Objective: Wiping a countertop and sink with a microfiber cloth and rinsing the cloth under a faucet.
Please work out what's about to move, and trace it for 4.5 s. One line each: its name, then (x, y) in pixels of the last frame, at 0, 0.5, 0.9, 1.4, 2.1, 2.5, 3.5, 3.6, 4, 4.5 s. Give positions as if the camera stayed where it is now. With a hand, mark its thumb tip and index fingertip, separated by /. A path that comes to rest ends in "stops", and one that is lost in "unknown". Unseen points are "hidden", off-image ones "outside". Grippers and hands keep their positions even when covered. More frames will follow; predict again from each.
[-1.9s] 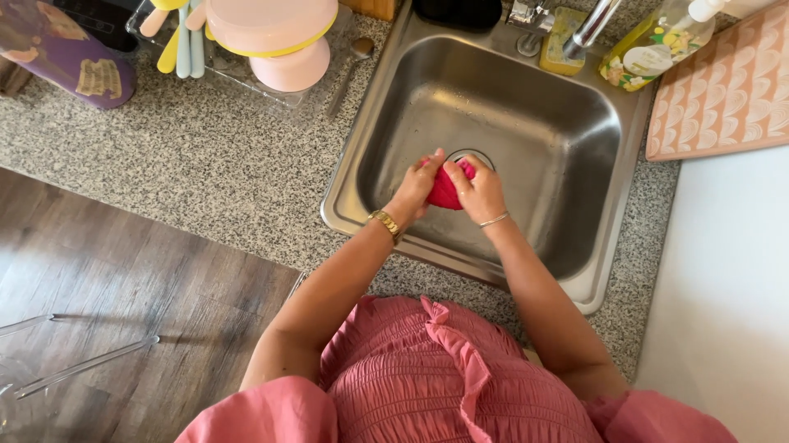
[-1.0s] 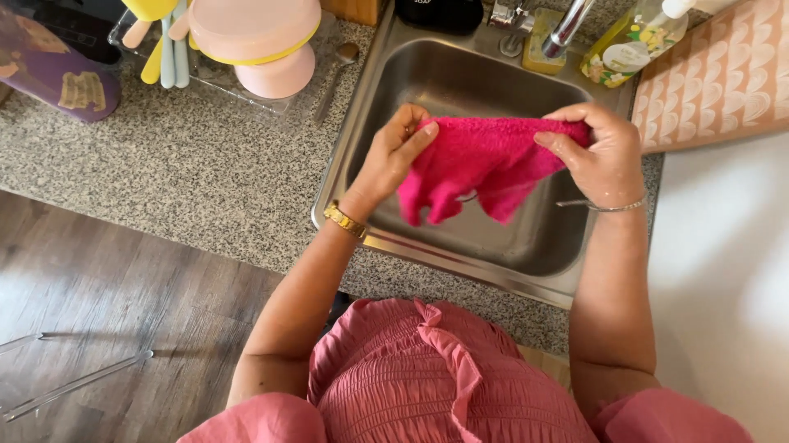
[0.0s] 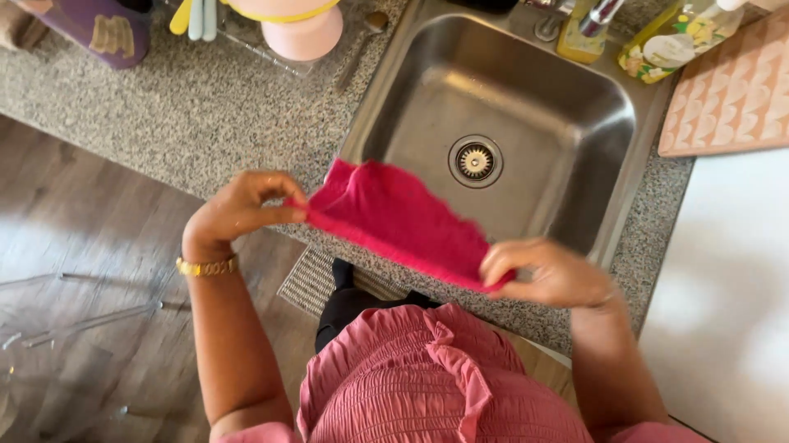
pink microfiber cloth: (401, 224) (367, 263) (375, 238) (286, 159) (373, 226) (466, 275) (280, 193) (257, 183) (219, 127) (187, 119)
left hand: (306, 221)/(305, 210) (296, 237)/(297, 223) (310, 188)/(302, 152) (271, 151)/(268, 122) (365, 230)/(352, 188) (489, 282)/(476, 241) (284, 185)/(238, 154) (263, 172)/(218, 142) (233, 117)/(198, 76) (190, 107)/(142, 79)
right hand: (487, 292)/(485, 289) (440, 307)/(435, 301) (363, 277)/(367, 224) (249, 184)/(252, 140) (335, 253)/(336, 209) (506, 292)/(504, 267) (290, 232)/(287, 192) (270, 219)/(268, 180) (228, 162)/(235, 125) (200, 170)/(196, 120)

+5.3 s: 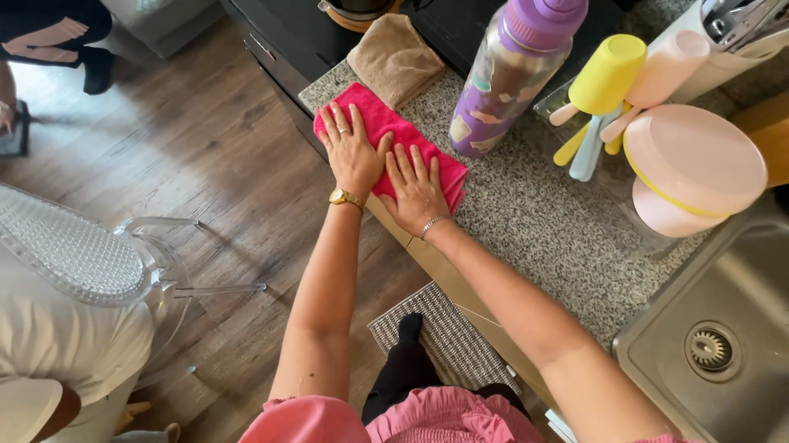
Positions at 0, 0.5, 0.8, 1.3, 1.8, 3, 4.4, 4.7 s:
pink microfiber cloth: (390, 146) (388, 150) (449, 222) (594, 305) (632, 383) (644, 390) outside outside
left hand: (394, 134)/(353, 105) (387, 136)/(348, 111) (448, 209)/(415, 181) (605, 297)/(585, 251) (639, 352)/(624, 305) (613, 345)/(604, 296) (656, 399)/(652, 355) (671, 418)/(677, 375)
right hand: (383, 199)/(387, 155) (377, 199)/(386, 158) (444, 275)/(450, 232) (569, 358)/(594, 318) (618, 401)/(626, 379) (596, 376)/(612, 341) outside outside

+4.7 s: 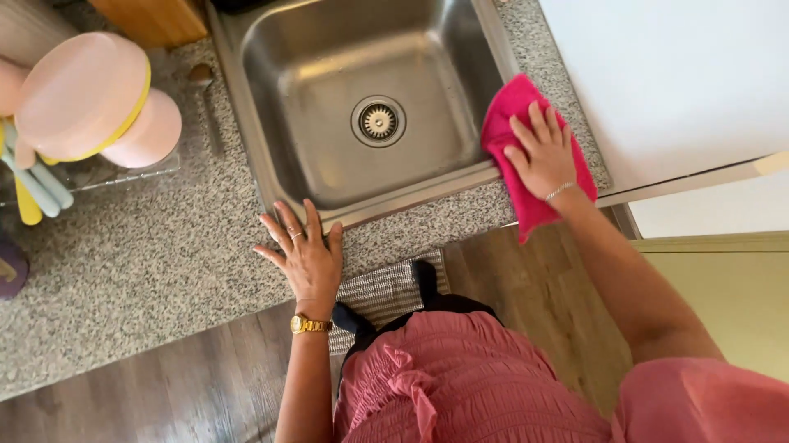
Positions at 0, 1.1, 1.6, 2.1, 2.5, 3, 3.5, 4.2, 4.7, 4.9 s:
pink microfiber cloth: (536, 154) (531, 85) (516, 177) (384, 225) (314, 225) (203, 298) (148, 303) (265, 274) (153, 288) (174, 290)
left hand: (340, 225)/(308, 200) (342, 225)/(307, 200) (341, 221)/(309, 201) (328, 226)/(297, 204) (293, 240)/(271, 221) (194, 296)/(147, 285) (177, 268)/(117, 270) (324, 253)/(277, 238) (180, 254)/(101, 259) (205, 256)/(129, 261)
right hand: (505, 149)/(510, 119) (491, 76)/(496, 40) (468, 163)/(475, 156) (305, 205)/(332, 201) (298, 265)/(277, 231) (188, 280)/(167, 278) (363, 231)/(355, 199) (368, 239)/(360, 202) (375, 232)/(369, 200) (374, 233)/(364, 200)

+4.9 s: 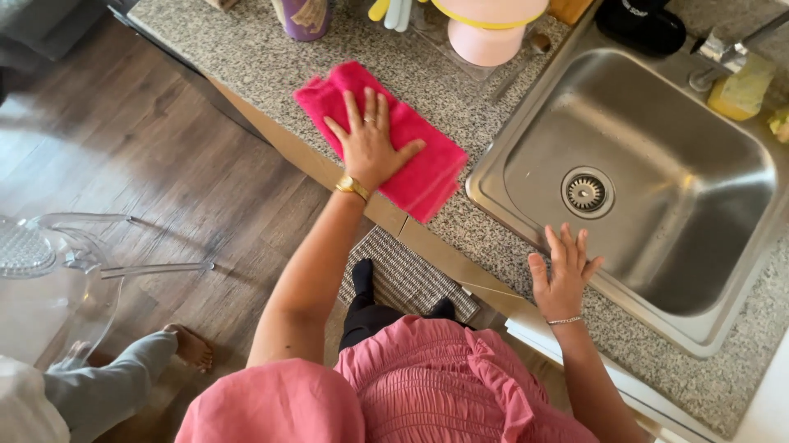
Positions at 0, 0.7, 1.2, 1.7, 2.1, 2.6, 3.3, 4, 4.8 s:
pink microfiber cloth: (382, 140) (441, 195) (378, 115) (378, 126) (382, 163) (332, 124) (236, 57) (232, 51) (435, 160)
left hand: (427, 144)/(384, 94) (430, 184)/(420, 153) (368, 101)/(353, 71) (368, 112)/(351, 81) (365, 148)/(338, 122) (314, 109)/(285, 83) (216, 41)/(191, 14) (211, 30)/(185, 6) (431, 136)/(416, 103)
right hand: (535, 256)/(548, 229) (428, 198)/(425, 165) (368, 102)/(362, 79) (370, 122)/(360, 98) (382, 173)/(363, 141) (330, 136)/(310, 101) (233, 70)/(211, 34) (228, 58)/(211, 29) (434, 171)/(430, 134)

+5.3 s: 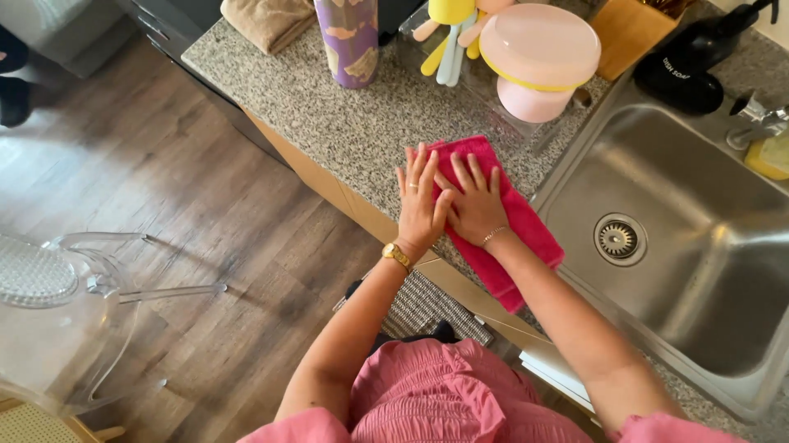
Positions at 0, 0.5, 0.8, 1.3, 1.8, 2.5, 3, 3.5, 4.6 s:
pink microfiber cloth: (489, 220) (425, 153) (420, 173) (355, 167) (338, 151) (427, 177) (454, 217) (425, 157) (523, 249)
left hand: (454, 191)/(438, 152) (440, 194)/(421, 155) (439, 194)/(419, 156) (328, 143)/(310, 120) (325, 125)/(306, 105) (378, 145)/(369, 114) (381, 147)/(372, 118) stops
right hand: (442, 206)/(434, 174) (372, 144)/(367, 112) (376, 174)/(362, 141) (312, 175)/(298, 145) (297, 161)/(287, 128) (382, 166)/(383, 131) (413, 216)/(411, 184) (387, 141)/(382, 112) (525, 202)/(557, 190)

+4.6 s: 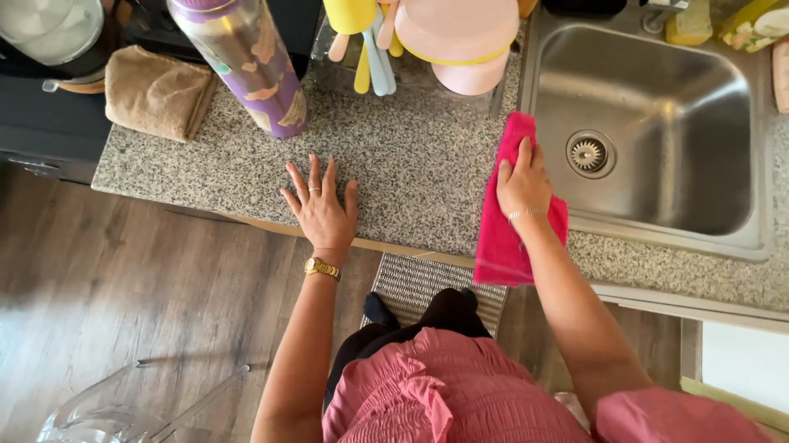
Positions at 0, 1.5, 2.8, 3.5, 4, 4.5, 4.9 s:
pink microfiber cloth: (521, 206) (508, 173) (430, 201) (550, 233) (606, 246) (756, 266) (769, 215)
left hand: (355, 182)/(332, 160) (518, 217)/(500, 182) (413, 170)/(386, 147) (534, 232)/(532, 195) (581, 265)/(579, 221) (757, 299)/(754, 256) (788, 259)/(764, 216)
right hand: (504, 163)/(527, 138) (524, 103)/(529, 107) (443, 223)/(427, 193) (536, 238)/(540, 210) (594, 255)/(594, 228) (738, 266)/(766, 244) (742, 201)/(751, 179)

